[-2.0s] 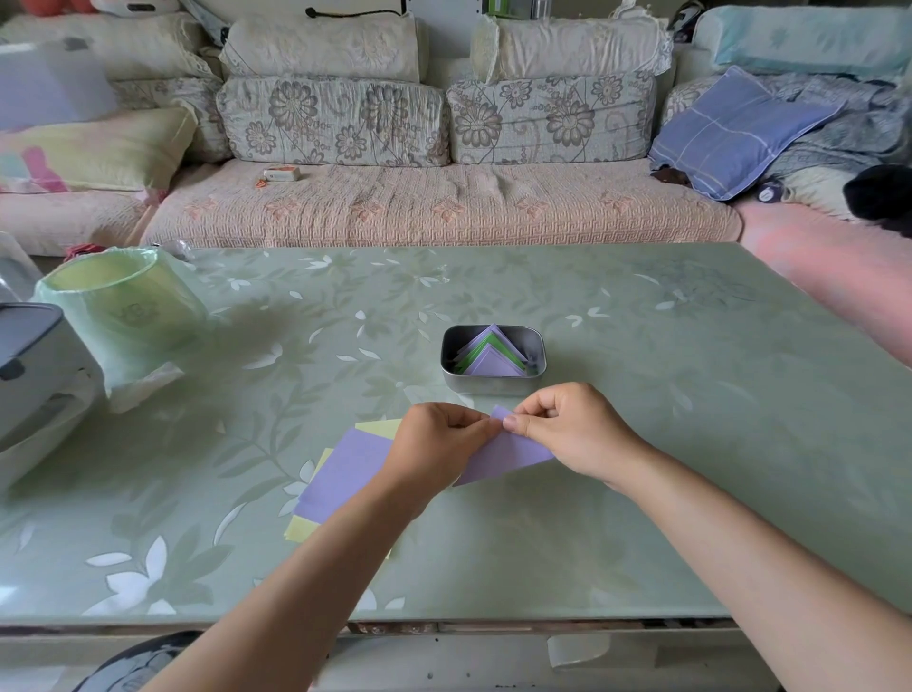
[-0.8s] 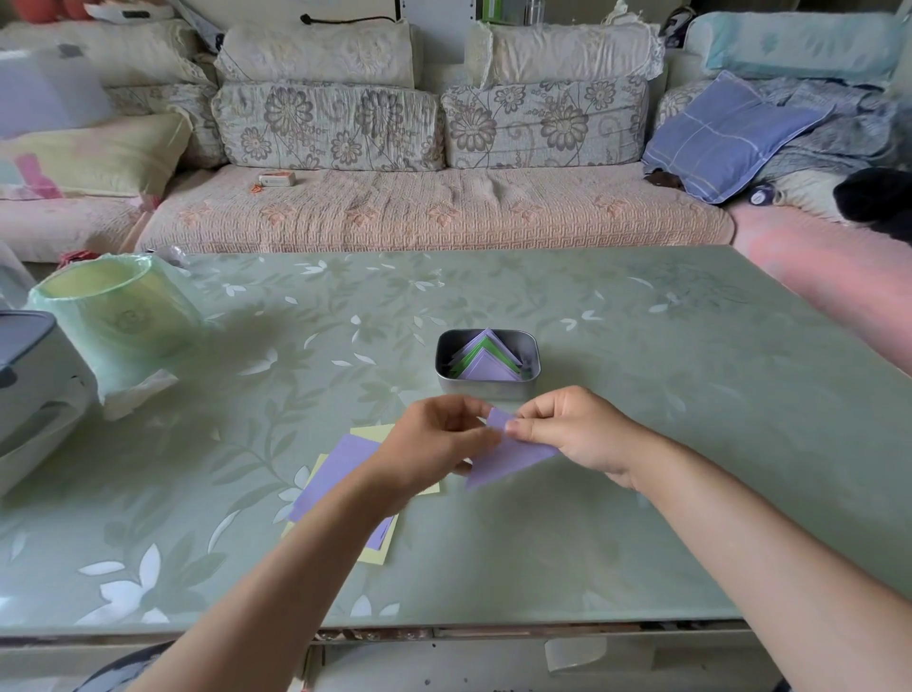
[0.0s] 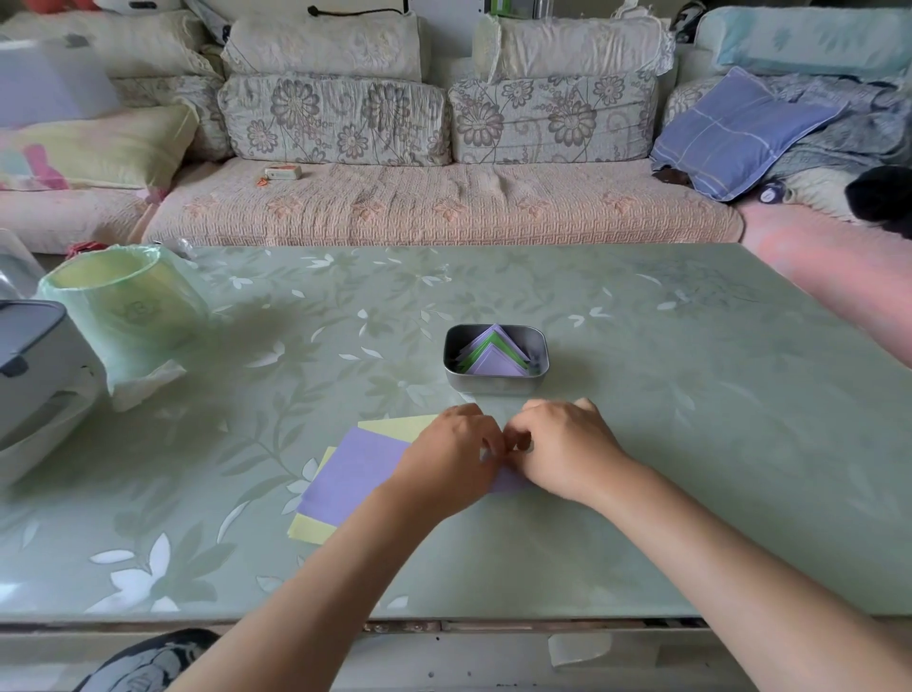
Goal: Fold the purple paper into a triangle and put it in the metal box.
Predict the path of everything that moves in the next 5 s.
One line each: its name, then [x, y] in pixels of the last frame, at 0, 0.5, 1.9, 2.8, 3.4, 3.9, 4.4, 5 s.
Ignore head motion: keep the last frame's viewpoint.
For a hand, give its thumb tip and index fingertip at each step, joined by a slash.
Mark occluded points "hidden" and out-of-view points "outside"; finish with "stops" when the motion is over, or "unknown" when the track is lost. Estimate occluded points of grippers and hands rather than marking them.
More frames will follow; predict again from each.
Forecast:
purple square paper: [507, 477] [513, 473] [528, 471] [505, 475] [498, 478] [500, 471] [499, 471] [515, 418]
left hand: [502, 459]/[501, 455] [470, 496]/[513, 493] [499, 516]/[531, 489] [460, 534]/[491, 499] [433, 534]/[444, 526] [500, 488]/[481, 426] [496, 492]/[481, 449] [474, 402]/[439, 398]
right hand: [498, 444]/[502, 444] [509, 458]/[498, 456] [590, 463]/[570, 463] [540, 480]/[531, 487] [539, 486]/[536, 489] [525, 478]/[521, 458] [514, 468]/[508, 447] [527, 400]/[530, 352]

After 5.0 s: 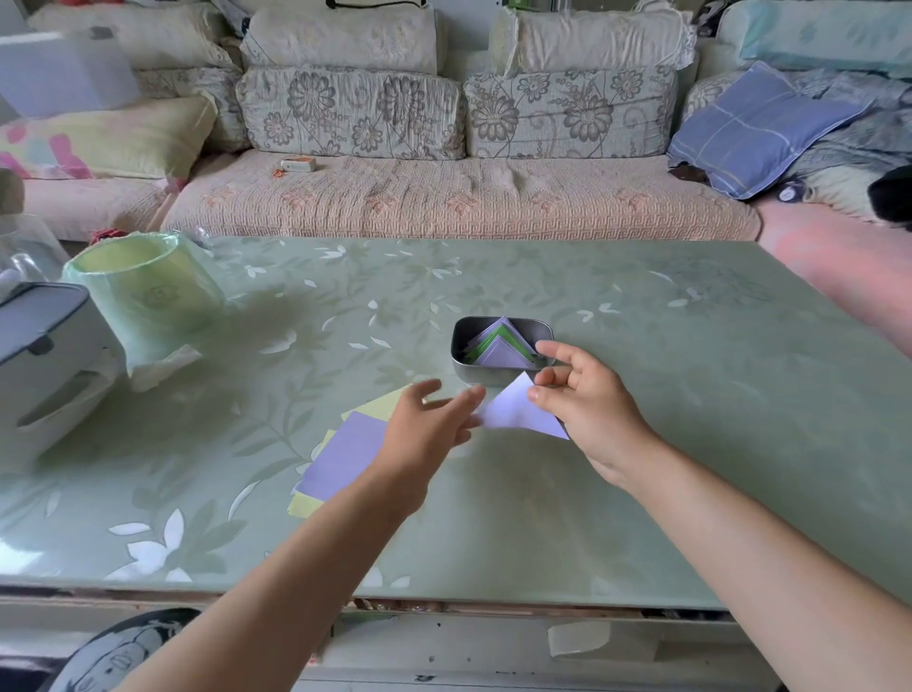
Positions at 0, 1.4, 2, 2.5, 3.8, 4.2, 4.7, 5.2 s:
purple square paper: [520, 408] [506, 413] [494, 392] [494, 399] [518, 422] [508, 449] [510, 447] [515, 442]
left hand: [480, 391]/[445, 387] [483, 405]/[480, 412] [482, 418]/[496, 396] [493, 394]/[486, 409] [489, 420]/[491, 407] [483, 442]/[485, 447] [480, 450]/[495, 443] [487, 462]/[525, 462]
right hand: [532, 391]/[536, 344] [557, 410]/[502, 381] [506, 400]/[513, 415] [504, 397]/[512, 387] [511, 417]/[520, 406] [497, 447]/[509, 423] [492, 449]/[509, 423] [516, 456]/[523, 419]

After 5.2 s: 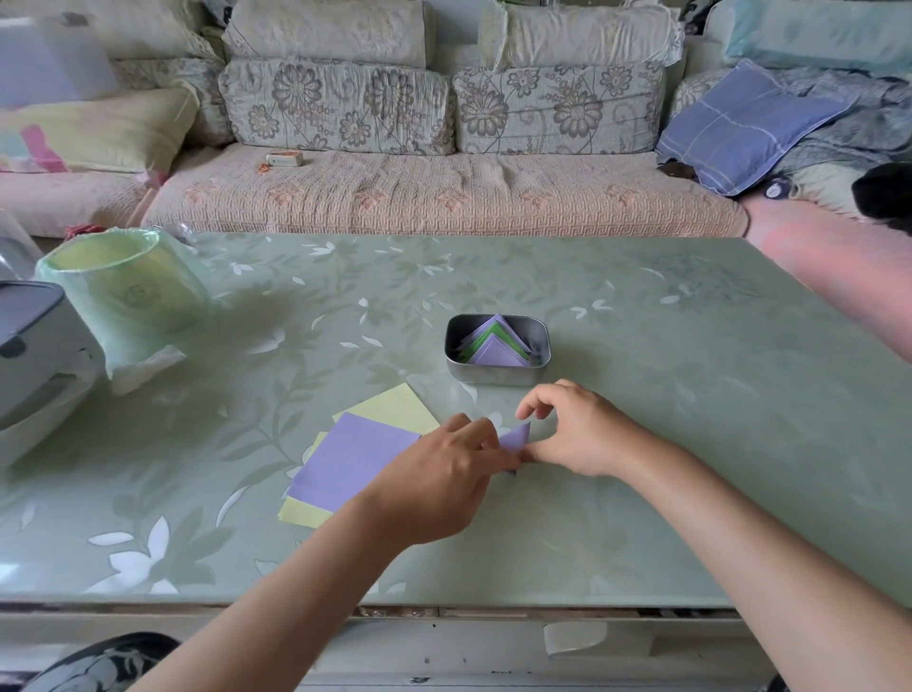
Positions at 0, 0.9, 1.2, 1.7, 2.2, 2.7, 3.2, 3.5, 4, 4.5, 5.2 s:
purple square paper: [512, 442] [512, 452] [509, 457] [511, 456] [511, 452] [510, 452] [508, 449] [505, 446] [514, 406] [501, 431] [479, 410]
left hand: [484, 463]/[522, 462] [500, 468]/[528, 449] [500, 478]/[525, 459] [494, 496]/[524, 461] [490, 499]/[519, 484] [524, 478]/[511, 441] [518, 470]/[512, 427] [510, 468]/[509, 414] [495, 406]/[497, 405] [493, 407]/[497, 413] [459, 386]/[467, 393]
right hand: [512, 456]/[519, 418] [544, 412]/[527, 415] [512, 438]/[522, 414] [514, 435]/[521, 415] [515, 437]/[522, 416] [547, 410]/[528, 415] [525, 446]/[517, 429] [527, 433]/[525, 426] [530, 393]/[520, 396] [520, 407]/[521, 415] [530, 405]/[535, 415]

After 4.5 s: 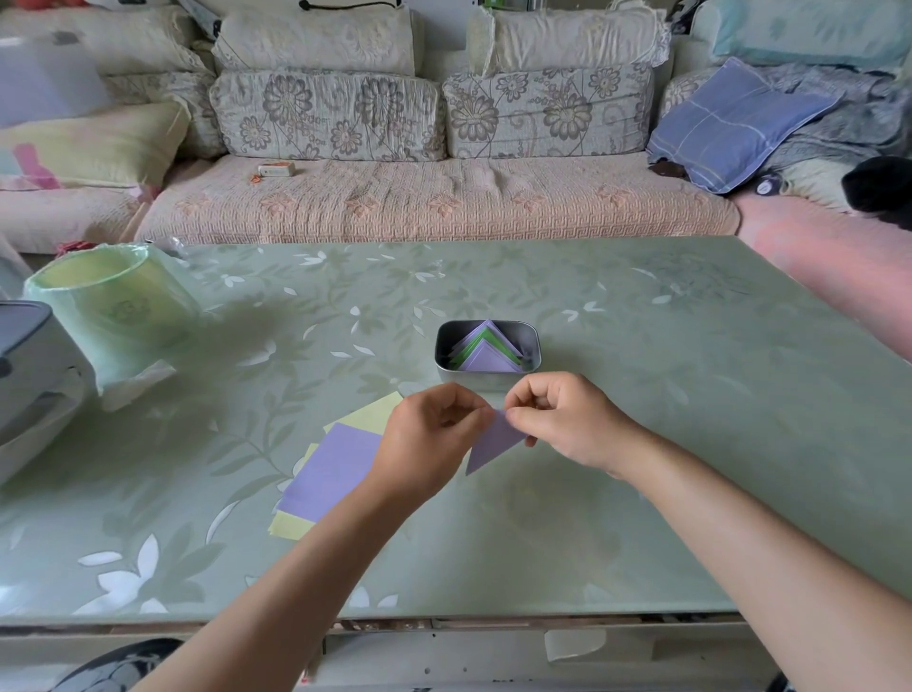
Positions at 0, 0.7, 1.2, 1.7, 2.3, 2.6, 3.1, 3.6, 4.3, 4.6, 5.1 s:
purple square paper: [490, 438] [469, 417] [481, 428] [475, 446] [485, 420] [498, 440] [507, 407] [492, 425] [465, 356] [491, 353] [478, 357]
left hand: [482, 414]/[486, 420] [448, 394]/[456, 401] [461, 409]/[469, 419] [450, 425]/[458, 431] [465, 404]/[477, 411] [474, 418]/[482, 429] [440, 405]/[441, 414] [481, 404]/[481, 411] [469, 365]/[462, 341] [454, 381]/[434, 347] [457, 383]/[445, 366]
right hand: [509, 413]/[510, 421] [520, 412]/[525, 421] [497, 411]/[502, 424] [500, 420]/[504, 432] [501, 410]/[505, 421] [490, 409]/[494, 420] [519, 385]/[521, 395] [491, 401]/[495, 410] [487, 355]/[492, 360] [506, 345]/[504, 341] [490, 363]/[500, 364]

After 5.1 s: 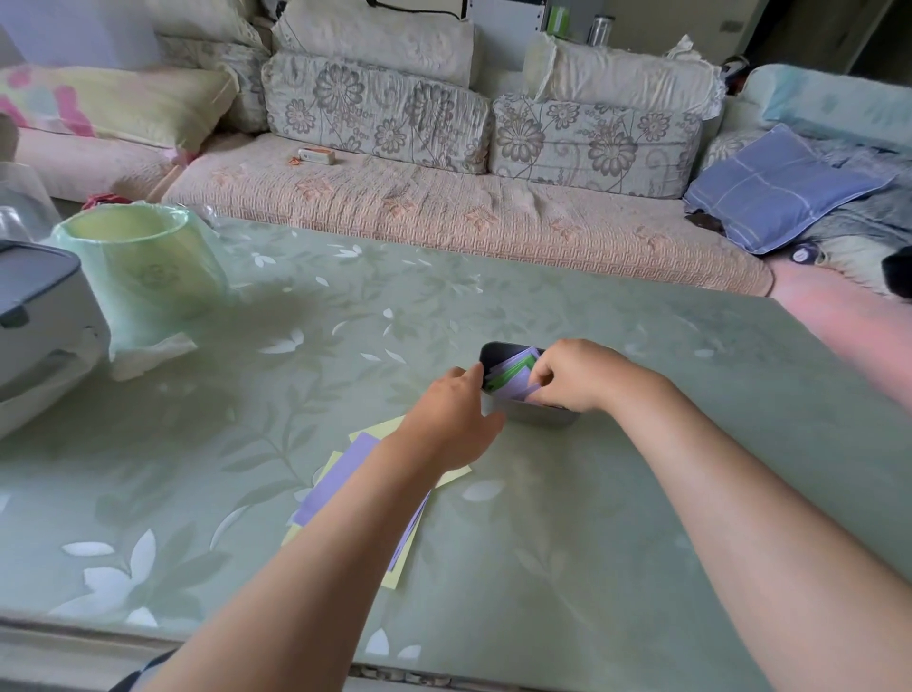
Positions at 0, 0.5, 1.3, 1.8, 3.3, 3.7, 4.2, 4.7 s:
purple square paper: [339, 477] [339, 477] [382, 488] [396, 481] [488, 457] [504, 452] [506, 453] [510, 457]
left hand: [498, 410]/[485, 389] [494, 414]/[482, 383] [384, 556]/[373, 416] [382, 542]/[385, 415] [477, 430]/[476, 457] [507, 445]/[505, 445] [502, 432]/[510, 424] [508, 431]/[519, 449]
right hand: [533, 394]/[543, 397] [517, 383]/[543, 374] [397, 504]/[423, 456] [395, 478]/[409, 432] [523, 452]/[530, 470] [536, 449]/[537, 452] [529, 444]/[529, 449] [529, 436]/[537, 469]

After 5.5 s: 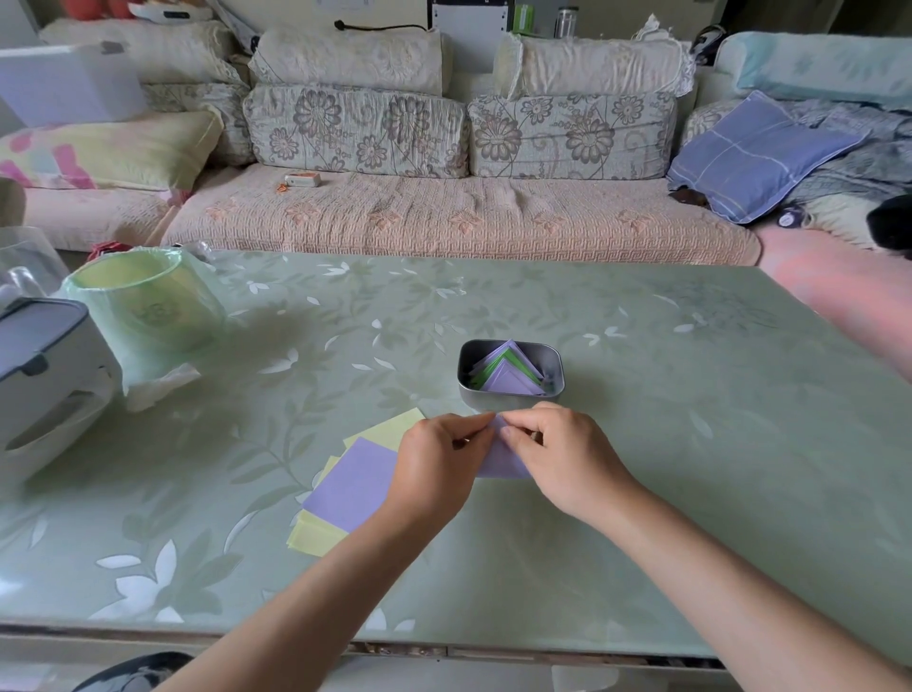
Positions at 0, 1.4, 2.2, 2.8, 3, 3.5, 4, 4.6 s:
purple square paper: [499, 454] [502, 488] [507, 476] [505, 486] [501, 491] [497, 492] [504, 486] [521, 490]
left hand: [488, 424]/[504, 424] [489, 489]/[499, 496] [501, 544]/[522, 499] [502, 534]/[509, 507] [479, 521]/[459, 534] [447, 507]/[430, 535] [513, 548]/[509, 508] [527, 536]/[531, 495]
right hand: [504, 426]/[502, 441] [502, 462]/[490, 464] [510, 488]/[506, 484] [548, 545]/[541, 547] [552, 540]/[533, 537] [547, 546]/[538, 541] [542, 541]/[521, 532] [586, 510]/[571, 510]

